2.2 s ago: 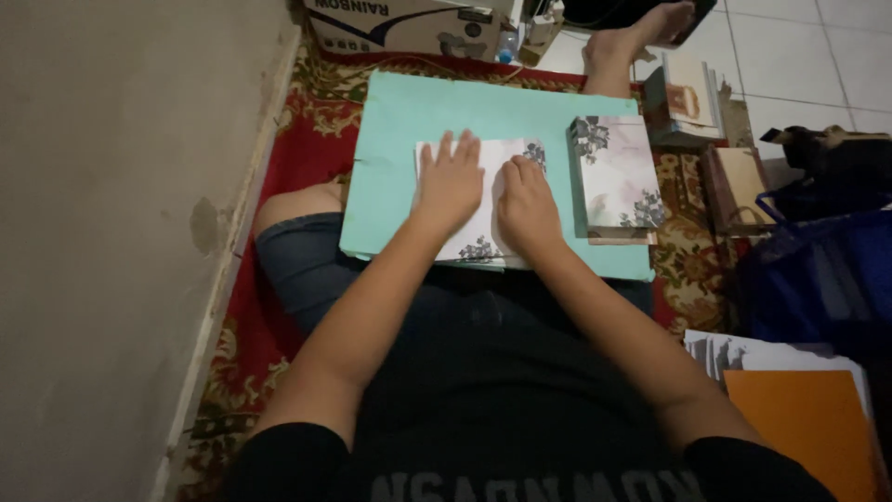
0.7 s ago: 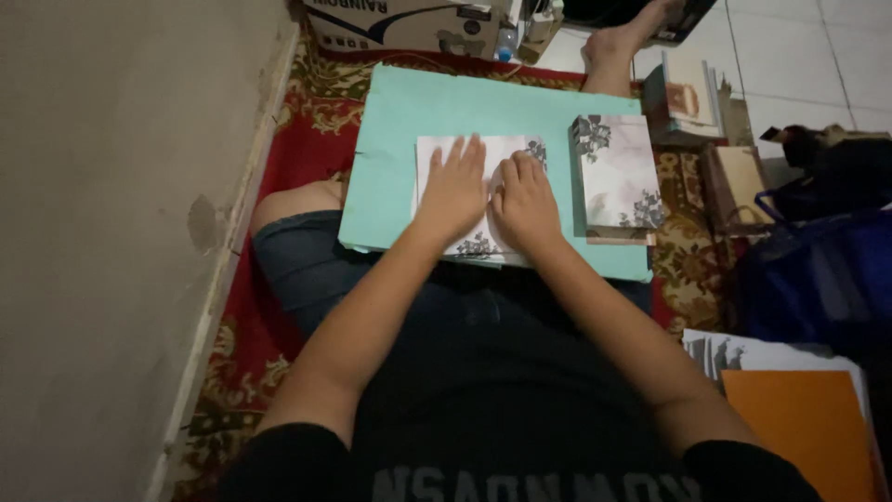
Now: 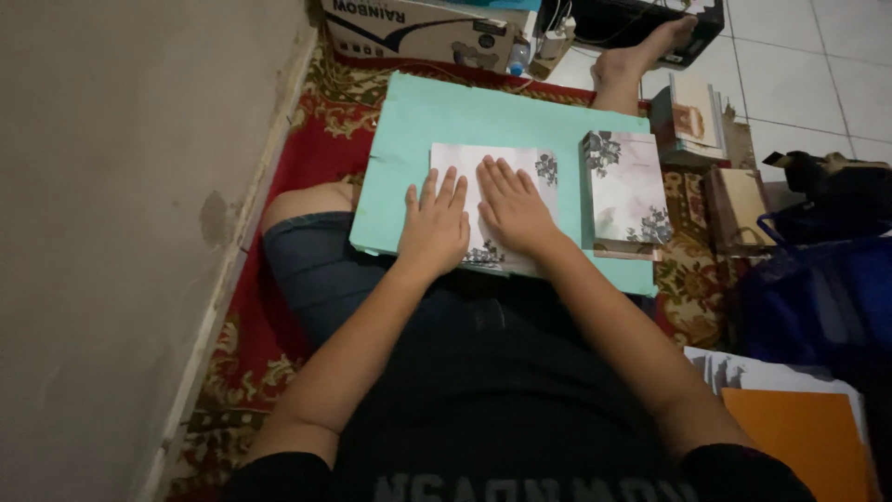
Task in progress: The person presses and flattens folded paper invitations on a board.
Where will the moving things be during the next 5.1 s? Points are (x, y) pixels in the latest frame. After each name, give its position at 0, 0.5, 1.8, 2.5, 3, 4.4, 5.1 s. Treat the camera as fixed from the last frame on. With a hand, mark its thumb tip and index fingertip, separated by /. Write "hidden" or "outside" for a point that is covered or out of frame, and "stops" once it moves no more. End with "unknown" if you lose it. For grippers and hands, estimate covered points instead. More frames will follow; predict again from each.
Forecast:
pale pink floral paper invitation: (627, 187) (627, 187) (598, 151) (522, 181) (498, 198) (492, 205) (493, 205)
left hand: (464, 216)/(464, 180) (456, 213)/(451, 178) (458, 205)/(439, 171) (447, 197)/(431, 171) (465, 218)/(444, 180) (464, 219)/(457, 181) (462, 219)/(456, 181)
right hand: (480, 206)/(479, 169) (582, 181)/(584, 171) (680, 177)/(672, 179) (578, 200)/(594, 168) (565, 212)/(569, 180) (486, 198)/(480, 165) (482, 211)/(474, 175)

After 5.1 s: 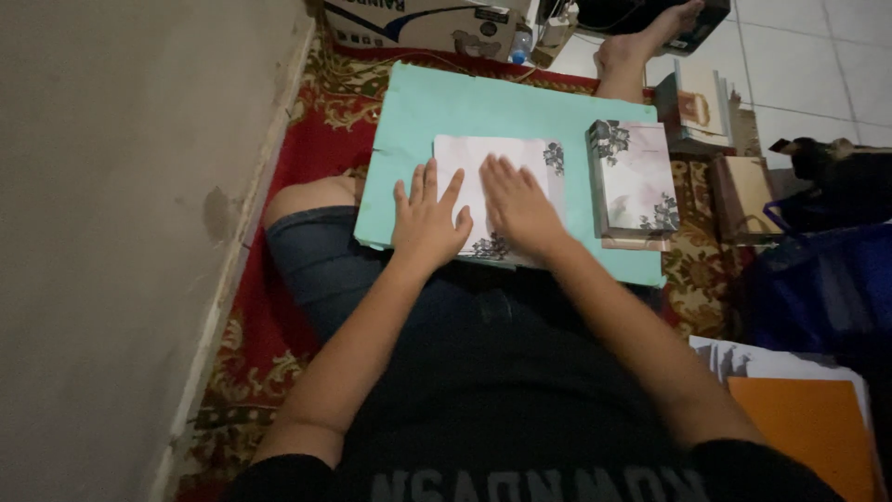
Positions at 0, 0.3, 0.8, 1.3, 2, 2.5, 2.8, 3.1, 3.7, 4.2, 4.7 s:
right hand: (487, 204)/(479, 168) (489, 218)/(485, 182) (492, 228)/(492, 193) (490, 209)/(489, 171) (486, 220)/(479, 184) (487, 190)/(483, 155) (488, 216)/(479, 179) (483, 187)/(475, 152) (486, 181)/(483, 149) (488, 184)/(486, 151) (490, 212)/(487, 175)

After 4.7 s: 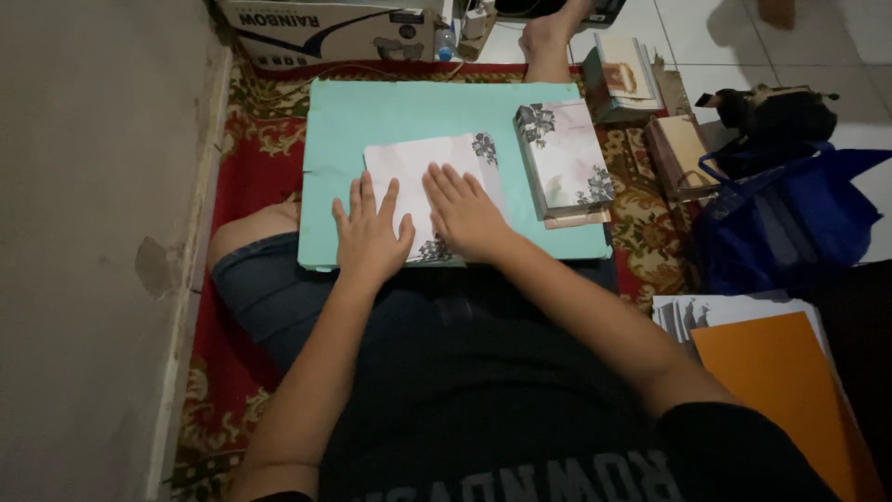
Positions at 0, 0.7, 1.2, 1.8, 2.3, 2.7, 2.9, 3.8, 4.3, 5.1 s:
left hand: (409, 219)/(394, 182) (436, 209)/(426, 177) (444, 227)/(439, 190) (438, 217)/(430, 179) (430, 207)/(420, 172) (424, 206)/(408, 169) (425, 206)/(409, 168) (422, 205)/(408, 167) (432, 183)/(425, 155) (434, 154)/(421, 129)
right hand: (432, 214)/(422, 177) (449, 191)/(445, 176) (443, 185)/(448, 175) (452, 189)/(447, 174) (447, 189)/(448, 175) (442, 221)/(420, 186) (432, 188)/(416, 155) (438, 222)/(422, 187) (444, 183)/(443, 150) (447, 183)/(445, 150)

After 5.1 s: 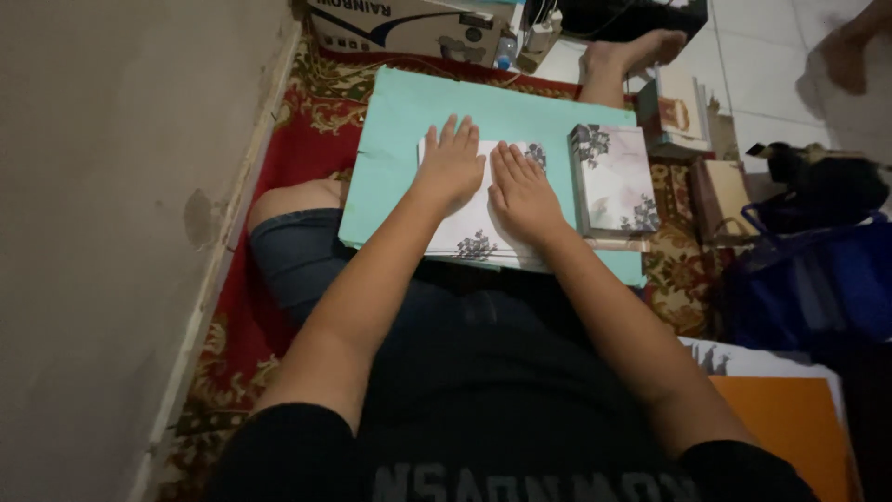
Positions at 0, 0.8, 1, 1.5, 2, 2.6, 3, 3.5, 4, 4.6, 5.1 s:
pale pink floral paper invitation: (616, 179) (616, 179) (616, 179) (616, 179) (609, 179) (622, 173) (540, 146) (485, 192) (484, 197) stops
left hand: (483, 156)/(474, 130) (485, 167)/(472, 132) (478, 209)/(477, 173) (447, 200)/(441, 173) (446, 198)/(441, 176) (445, 197)/(439, 178) (428, 186)/(419, 159) (437, 209)/(437, 171) (449, 210)/(441, 175) (455, 211)/(449, 173) (460, 212)/(444, 170)
right hand: (490, 186)/(493, 154) (488, 189)/(493, 156) (488, 189)/(492, 155) (594, 184)/(623, 161) (576, 194)/(606, 185) (633, 185)/(635, 189) (594, 160)/(592, 176) (547, 194)/(548, 206) (543, 202)/(547, 211) (466, 228)/(453, 199) (474, 226)/(462, 191)

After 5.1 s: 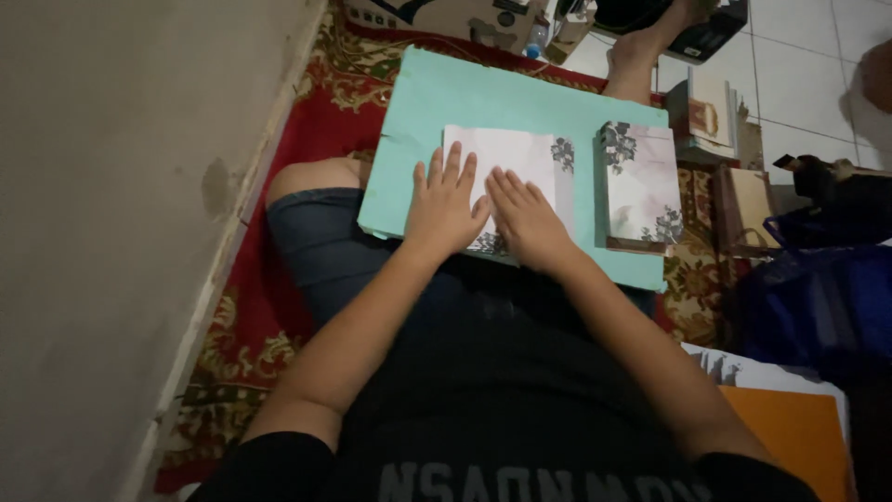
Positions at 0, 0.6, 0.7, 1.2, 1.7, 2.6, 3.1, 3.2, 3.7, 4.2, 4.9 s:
left hand: (485, 202)/(472, 157) (488, 199)/(483, 162) (488, 200)/(481, 163) (489, 198)/(478, 160) (490, 193)/(468, 154) (494, 194)/(469, 157) (504, 170)/(503, 141) (506, 211)/(509, 177) (513, 182)/(509, 147) (487, 200)/(478, 160) (486, 203)/(477, 161)
right hand: (497, 218)/(487, 180) (497, 207)/(491, 171) (499, 177)/(497, 145) (496, 213)/(497, 175) (497, 226)/(501, 188) (515, 171)/(517, 133) (528, 166)/(523, 138) (527, 167)/(523, 139) (527, 169)/(526, 138) (496, 230)/(493, 191) (500, 224)/(491, 186)

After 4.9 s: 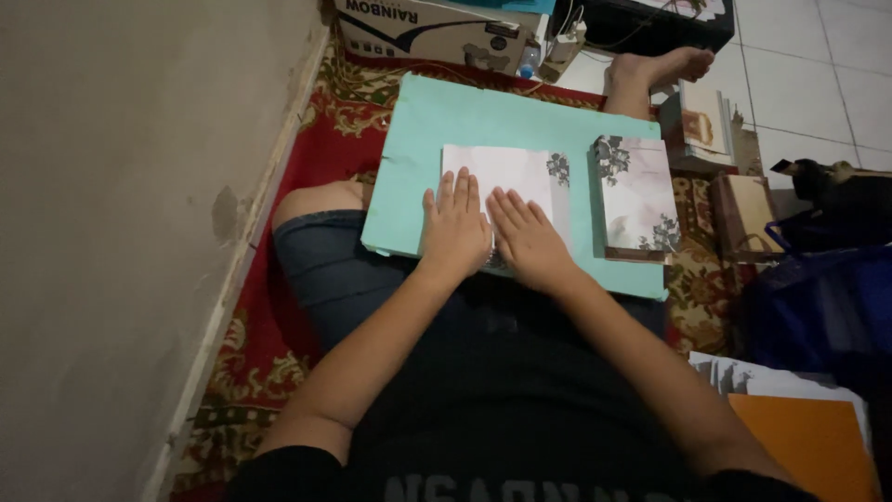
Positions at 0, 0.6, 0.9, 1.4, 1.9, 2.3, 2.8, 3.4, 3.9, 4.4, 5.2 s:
pale pink floral paper invitation: (637, 192) (637, 192) (637, 192) (637, 192) (637, 192) (637, 192) (637, 192) (635, 193) (633, 193) (636, 187) (507, 203)
left hand: (483, 218)/(472, 178) (491, 218)/(475, 178) (504, 169)/(496, 142) (498, 219)/(499, 183) (496, 229)/(506, 194) (473, 209)/(465, 181) (473, 206)/(466, 182) (472, 206)/(467, 184) (471, 207)/(466, 185) (468, 206)/(462, 184) (466, 207)/(447, 173)
right hand: (498, 237)/(488, 202) (505, 230)/(509, 194) (506, 233)/(513, 196) (505, 234)/(512, 195) (506, 234)/(511, 195) (596, 200)/(612, 186) (603, 202)/(627, 196) (620, 203)/(623, 208) (604, 209)/(616, 211) (664, 196)/(668, 175) (564, 209)/(568, 185)

